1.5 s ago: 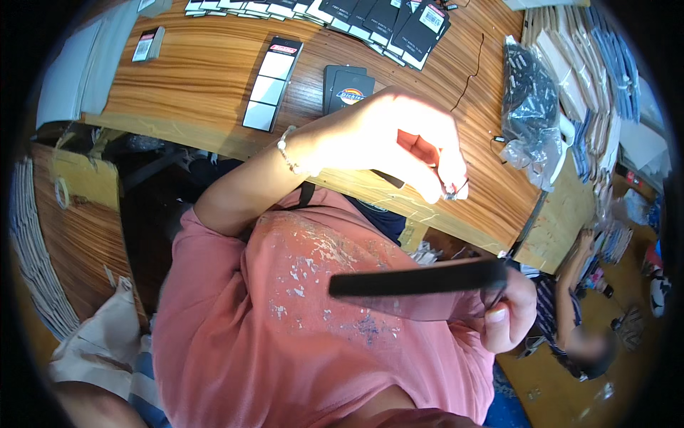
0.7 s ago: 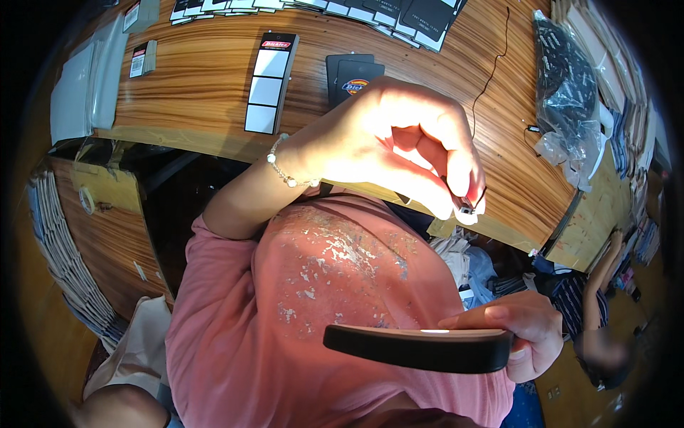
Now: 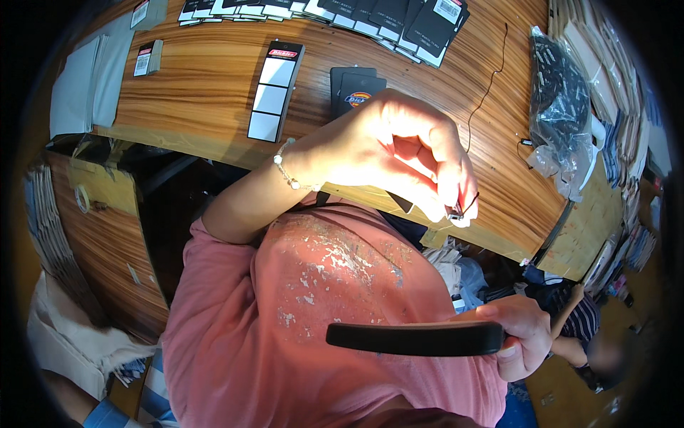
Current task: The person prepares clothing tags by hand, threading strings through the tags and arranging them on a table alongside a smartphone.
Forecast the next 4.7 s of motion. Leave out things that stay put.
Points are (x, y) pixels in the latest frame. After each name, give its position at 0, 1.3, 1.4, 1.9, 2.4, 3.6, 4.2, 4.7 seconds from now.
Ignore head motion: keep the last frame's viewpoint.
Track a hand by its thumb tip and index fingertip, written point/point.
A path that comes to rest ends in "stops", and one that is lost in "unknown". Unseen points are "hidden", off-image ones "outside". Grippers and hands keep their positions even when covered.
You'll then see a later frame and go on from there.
smartphone: (417, 338) (414, 301) (417, 289) (550, 248) (562, 235) (556, 237) (563, 242) (457, 184)
black hang tag with string seal: (401, 202) (463, 211) (461, 209) (460, 194) (458, 178) (443, 153) (431, 161) (226, 85)
left hand: (430, 218)/(437, 197) (448, 222)/(441, 195) (448, 219)/(445, 191) (513, 170)/(526, 153) (520, 160)/(535, 144) (520, 143)/(528, 119) (514, 141)/(523, 126) (84, 103)/(81, 79)
right hand: (506, 350)/(482, 309) (497, 335)/(480, 289) (499, 321)/(479, 274) (548, 262)/(527, 175) (567, 235)/(528, 166) (561, 247)/(524, 161) (564, 237)/(525, 165) (490, 188)/(480, 165)

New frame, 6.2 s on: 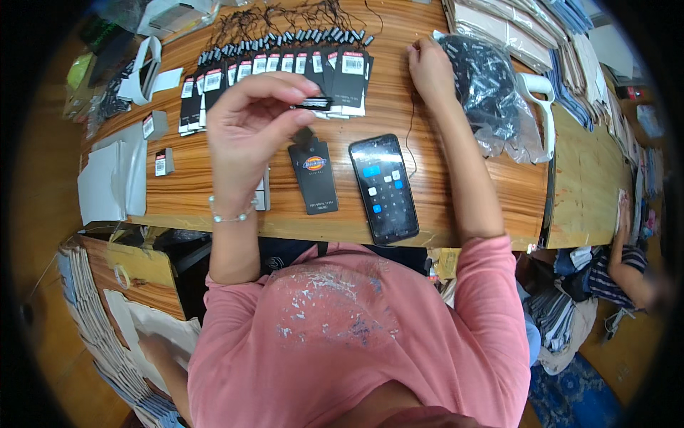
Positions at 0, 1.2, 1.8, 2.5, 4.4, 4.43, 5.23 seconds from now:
black hang tag with string seal: (305, 134) (389, 127) (336, 122) (231, 177) (261, 240) (275, 233) (211, 147)
loose black string: (411, 118) (444, 138) (427, 120) (418, 112) stops
left hand: (308, 117)/(297, 95) (383, 95)/(385, 78) (299, 105)/(292, 91) (168, 127)/(161, 112) (161, 196)/(159, 155) (164, 193)/(162, 153) (243, 98)/(238, 71)
right hand: (411, 48)/(418, 48) (458, 111)/(461, 97) (412, 82)/(411, 78) (584, 338)/(591, 328) (504, 286)/(505, 282) (505, 282)/(505, 278) (424, 113)/(421, 106)

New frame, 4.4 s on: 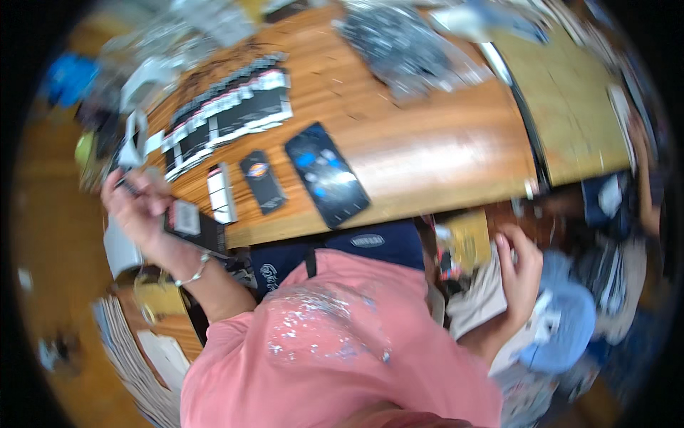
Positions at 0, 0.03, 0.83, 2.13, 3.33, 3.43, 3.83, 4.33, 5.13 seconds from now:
black hang tag with string seal: (195, 227) (203, 219) (165, 171) (206, 103) (215, 120) (214, 119) (224, 113) (226, 130) (230, 157)
left hand: (117, 194)/(119, 173) (119, 192)/(120, 171) (171, 130)/(164, 114) (191, 112)/(193, 110) (200, 123)/(195, 122) (198, 125)/(198, 125) (206, 119)/(207, 117) (209, 121)/(209, 115) (209, 114)/(211, 111)
right hand: (505, 239)/(505, 234) (503, 234)/(503, 230) (287, 81)/(283, 77) (219, 99)/(223, 96) (229, 116)/(237, 108) (228, 118)/(236, 110) (236, 114)/(246, 106) (239, 107)/(254, 101) (220, 109)/(237, 108)

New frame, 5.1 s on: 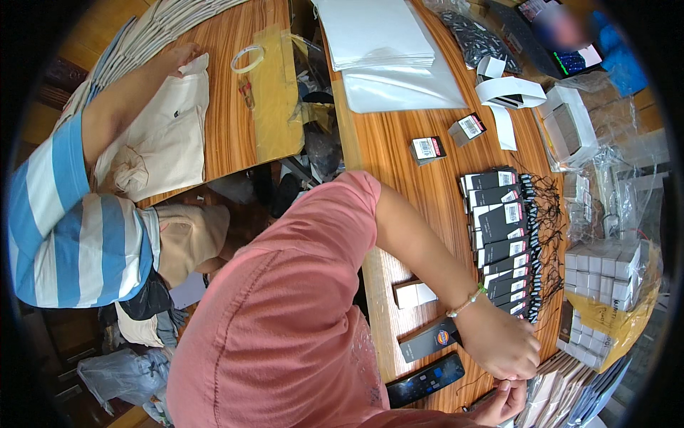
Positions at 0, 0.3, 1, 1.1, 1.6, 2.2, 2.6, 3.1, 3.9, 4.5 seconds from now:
black hang tag with string seal: (470, 351) (470, 358) (471, 345) (471, 339) (494, 371) (488, 373) (495, 371) (499, 358) (495, 357) (500, 348)
left hand: (509, 383)/(513, 370) (508, 384)/(512, 371) (510, 382)/(505, 376) (505, 381)/(499, 375) (503, 379)/(500, 364) (492, 374)/(500, 370) (502, 372)/(509, 369) (510, 362)/(507, 356) (500, 353)/(504, 351) (502, 357)/(503, 351)
right hand: (508, 382)/(502, 380) (509, 381)/(503, 380) (505, 381)/(498, 382) (498, 382)/(492, 383) (493, 375)/(488, 381) (487, 382)/(483, 382) (499, 376)/(491, 379) (499, 369)/(494, 374) (494, 361)/(493, 364) (497, 365)/(493, 367)

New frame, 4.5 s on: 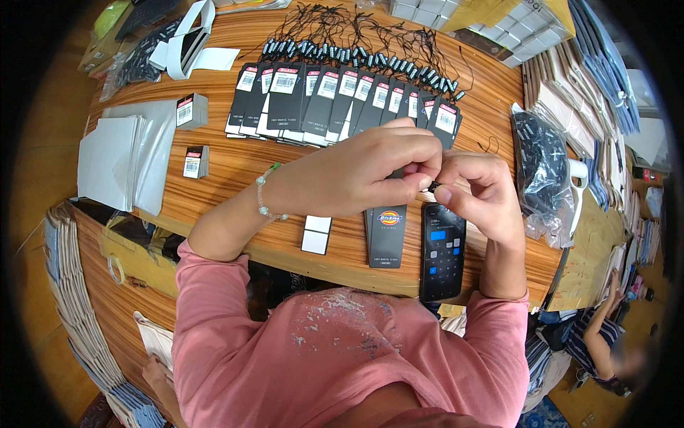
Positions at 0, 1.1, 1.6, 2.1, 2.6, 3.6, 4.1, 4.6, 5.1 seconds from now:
black hang tag with string seal: (411, 180) (415, 174) (410, 186) (399, 193) (405, 200) (397, 192) (396, 193) (401, 185) (405, 195)
left hand: (421, 186)/(416, 180) (435, 183)/(427, 177) (411, 178)/(406, 169) (393, 187)/(390, 180) (408, 190)/(394, 181) (393, 166)/(399, 164) (391, 161)/(400, 159) (401, 181)/(399, 173) (407, 200)/(401, 193)
right hand: (437, 193)/(442, 196) (441, 195)/(451, 199) (426, 190)/(433, 190) (419, 208)/(425, 208) (425, 212)/(430, 214) (420, 192)/(412, 203) (422, 187)/(418, 203) (419, 196)/(422, 202) (423, 206)/(424, 204)

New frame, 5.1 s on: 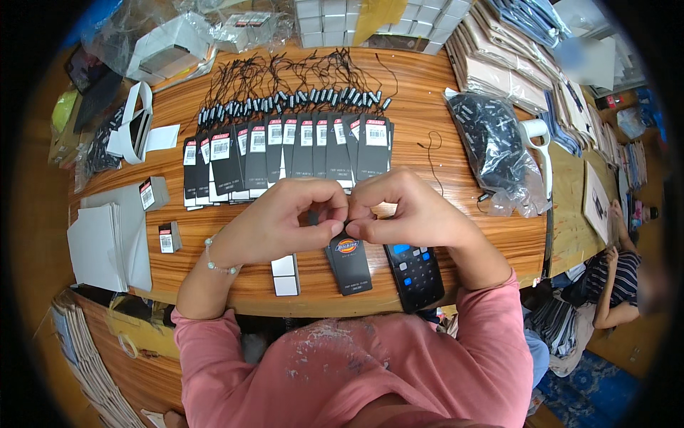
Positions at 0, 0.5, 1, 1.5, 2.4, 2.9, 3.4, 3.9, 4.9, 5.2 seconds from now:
black hang tag with string seal: (338, 227) (328, 213) (322, 216) (321, 223) (323, 227) (323, 227) (355, 213) (350, 189) (344, 208) (346, 210)
left hand: (339, 231)/(334, 226) (351, 229)/(350, 223) (354, 230)/(353, 225) (344, 236)/(342, 232) (349, 241)/(346, 239) (351, 242)/(346, 238) (353, 220)/(355, 198) (344, 201)/(345, 176) (338, 210)/(342, 191) (340, 214)/(342, 194)
right hand: (357, 232)/(360, 229) (368, 225)/(372, 228) (371, 226)/(377, 227) (367, 231)/(370, 233) (374, 240)/(376, 238) (376, 238)/(374, 237) (369, 217)/(376, 219) (371, 206)/(364, 201) (365, 234)/(362, 226) (370, 236)/(366, 228)

